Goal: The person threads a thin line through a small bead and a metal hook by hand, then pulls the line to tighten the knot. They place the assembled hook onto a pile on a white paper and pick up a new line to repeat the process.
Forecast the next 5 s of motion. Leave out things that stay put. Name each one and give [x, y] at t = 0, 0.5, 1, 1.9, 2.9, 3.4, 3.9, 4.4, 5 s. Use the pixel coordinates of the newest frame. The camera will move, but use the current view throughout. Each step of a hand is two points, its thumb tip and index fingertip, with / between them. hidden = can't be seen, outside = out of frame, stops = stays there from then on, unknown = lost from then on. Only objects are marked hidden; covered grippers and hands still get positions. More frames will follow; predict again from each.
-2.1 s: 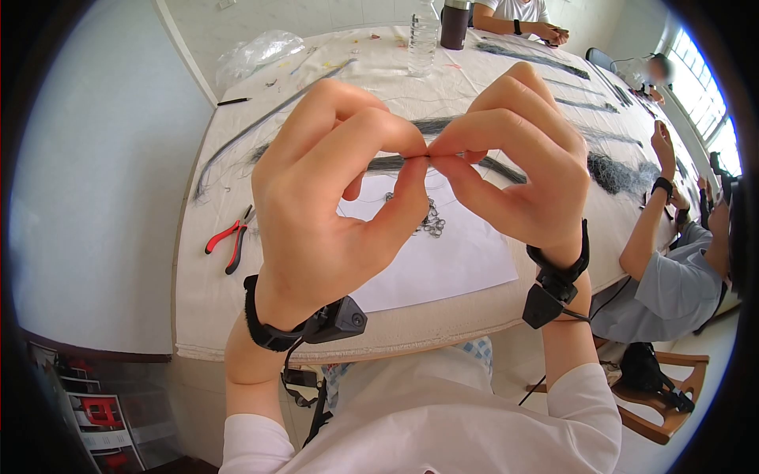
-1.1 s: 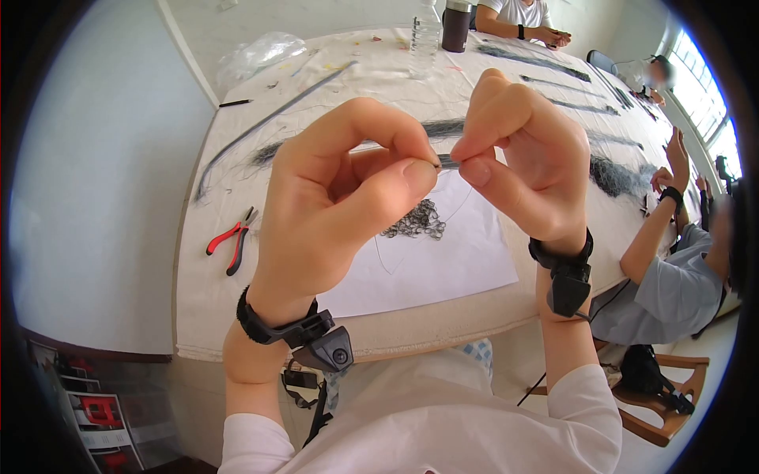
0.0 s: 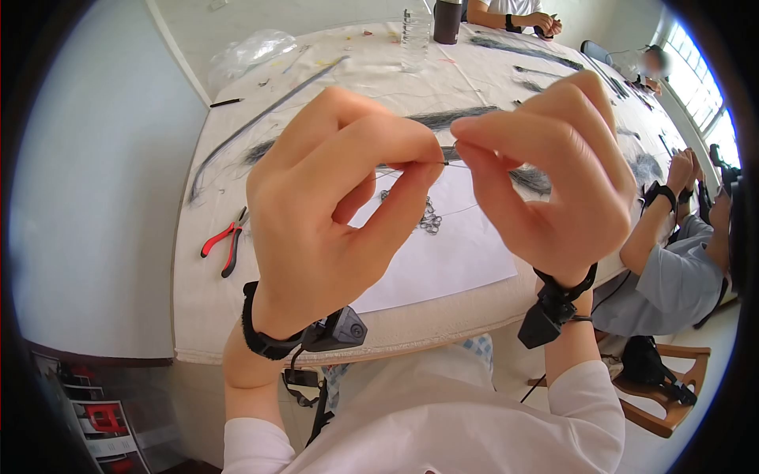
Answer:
small black metal hook: [442, 164] [428, 160] [417, 145] [418, 149] [444, 151] [428, 141] [454, 161] [435, 149] [450, 166]
thin gray fishing line: [455, 164] [436, 164] [421, 164] [424, 157] [449, 154] [431, 151] [451, 147] [433, 159] [455, 163]
left hand: [405, 166]/[412, 164] [395, 171]/[400, 163] [385, 152]/[384, 152] [390, 158]/[399, 150] [410, 151]/[417, 150] [389, 136]/[403, 132] [415, 159]/[423, 159] [397, 146]/[407, 140] [411, 156]/[421, 157]
right hand: [478, 143]/[479, 125] [462, 165]/[455, 157] [448, 184]/[438, 176] [465, 219]/[436, 166] [444, 145]/[441, 132] [451, 192]/[451, 160] [479, 115]/[491, 89] [444, 180]/[441, 168] [491, 146]/[478, 137]

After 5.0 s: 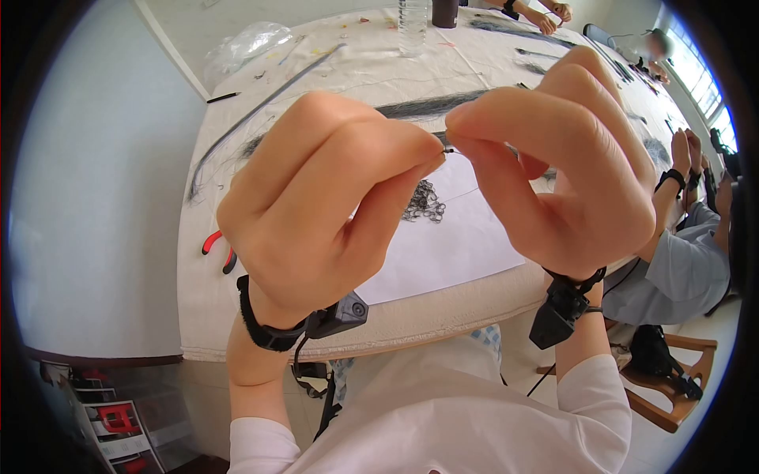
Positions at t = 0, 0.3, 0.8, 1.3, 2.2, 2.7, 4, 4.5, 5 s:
small black metal hook: [446, 150] [448, 147] [427, 131] [449, 151] [430, 134] [448, 145] [451, 153] [442, 147] [416, 127]
thin gray fishing line: [451, 147] [455, 152] [428, 147] [461, 152] [436, 142] [453, 148] [460, 155] [451, 148] [427, 131]
left hand: [402, 142]/[411, 142] [405, 148]/[413, 145] [380, 130]/[389, 126] [401, 141]/[411, 145] [386, 128]/[397, 128] [407, 143]/[412, 145] [404, 146]/[415, 151] [396, 138]/[398, 138] [358, 119]/[375, 119]
right hand: [492, 127]/[475, 116] [459, 132]/[449, 115] [462, 167]/[459, 156] [475, 126]/[472, 109] [470, 141]/[464, 134] [455, 113]/[446, 99] [470, 111]/[463, 97] [445, 158]/[445, 146] [451, 151]/[448, 132]

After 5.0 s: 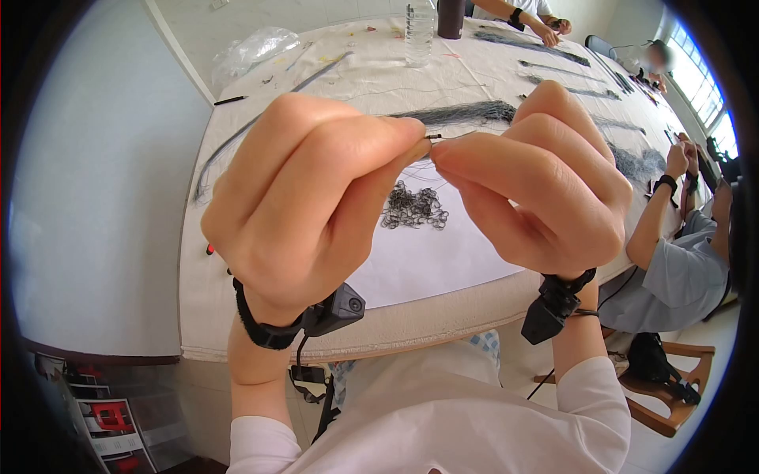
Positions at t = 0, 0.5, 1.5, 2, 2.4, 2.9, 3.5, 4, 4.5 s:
small black metal hook: [432, 136] [455, 168] [434, 159] [450, 167] [418, 160] [423, 157] [377, 139] [381, 137] [428, 155]
thin gray fishing line: [441, 140] [457, 164] [436, 165] [449, 160] [432, 173] [436, 179] [453, 122] [391, 162] [433, 170]
left hand: [379, 127]/[397, 127] [413, 158]/[425, 161] [382, 151]/[406, 149] [408, 157]/[417, 158] [374, 162]/[393, 152] [383, 160]/[401, 147] [335, 155]/[343, 135] [341, 151]/[350, 132] [389, 159]/[406, 145]
right hand: [460, 159]/[460, 141] [465, 142]/[454, 120] [453, 189]/[465, 167] [468, 135]/[471, 123] [495, 162]/[473, 129] [479, 154]/[466, 141] [627, 67]/[631, 68] [633, 61]/[643, 51] [464, 167]/[445, 143]

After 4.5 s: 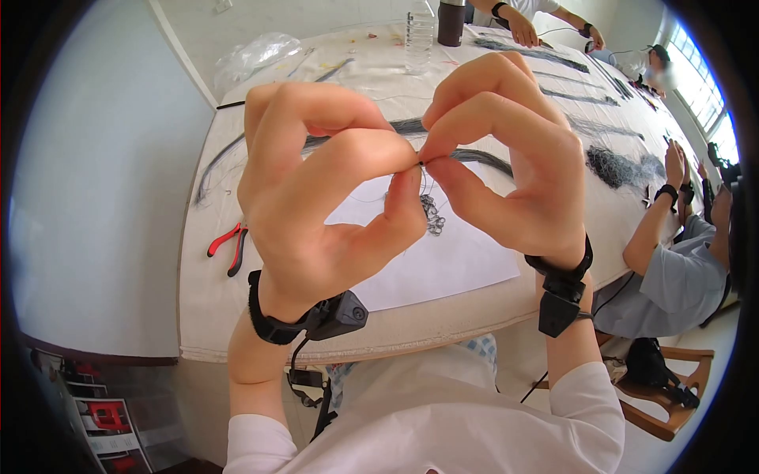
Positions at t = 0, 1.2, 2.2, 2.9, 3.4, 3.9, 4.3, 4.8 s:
small black metal hook: [420, 164] [448, 167] [426, 185] [439, 197] [424, 188] [418, 176] [429, 195] [436, 196]
thin gray fishing line: [425, 178] [495, 145] [456, 168] [457, 177] [452, 173] [460, 178] [473, 187] [480, 187]
left hand: [384, 167]/[399, 154] [399, 163]/[403, 155] [401, 192]/[402, 204] [398, 205]/[394, 219] [394, 193]/[394, 214] [387, 175]/[382, 189] [395, 195]/[410, 224] [416, 193]/[412, 224]
right hand: [455, 175]/[436, 152] [550, 126]/[555, 105] [554, 104]/[538, 115] [565, 110]/[544, 84] [583, 141]/[560, 145] [560, 214]/[546, 186] [485, 211]/[488, 140] [466, 210]/[453, 178]

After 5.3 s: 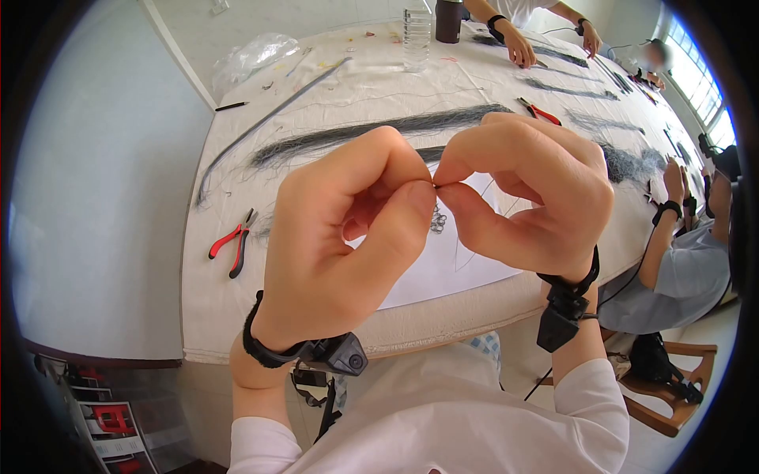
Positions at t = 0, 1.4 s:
small black metal hook: [434, 186] [421, 173]
thin gray fishing line: [465, 197] [463, 148]
left hand: [422, 195]/[422, 199] [394, 172]/[375, 203]
right hand: [463, 189]/[455, 169] [503, 135]/[502, 116]

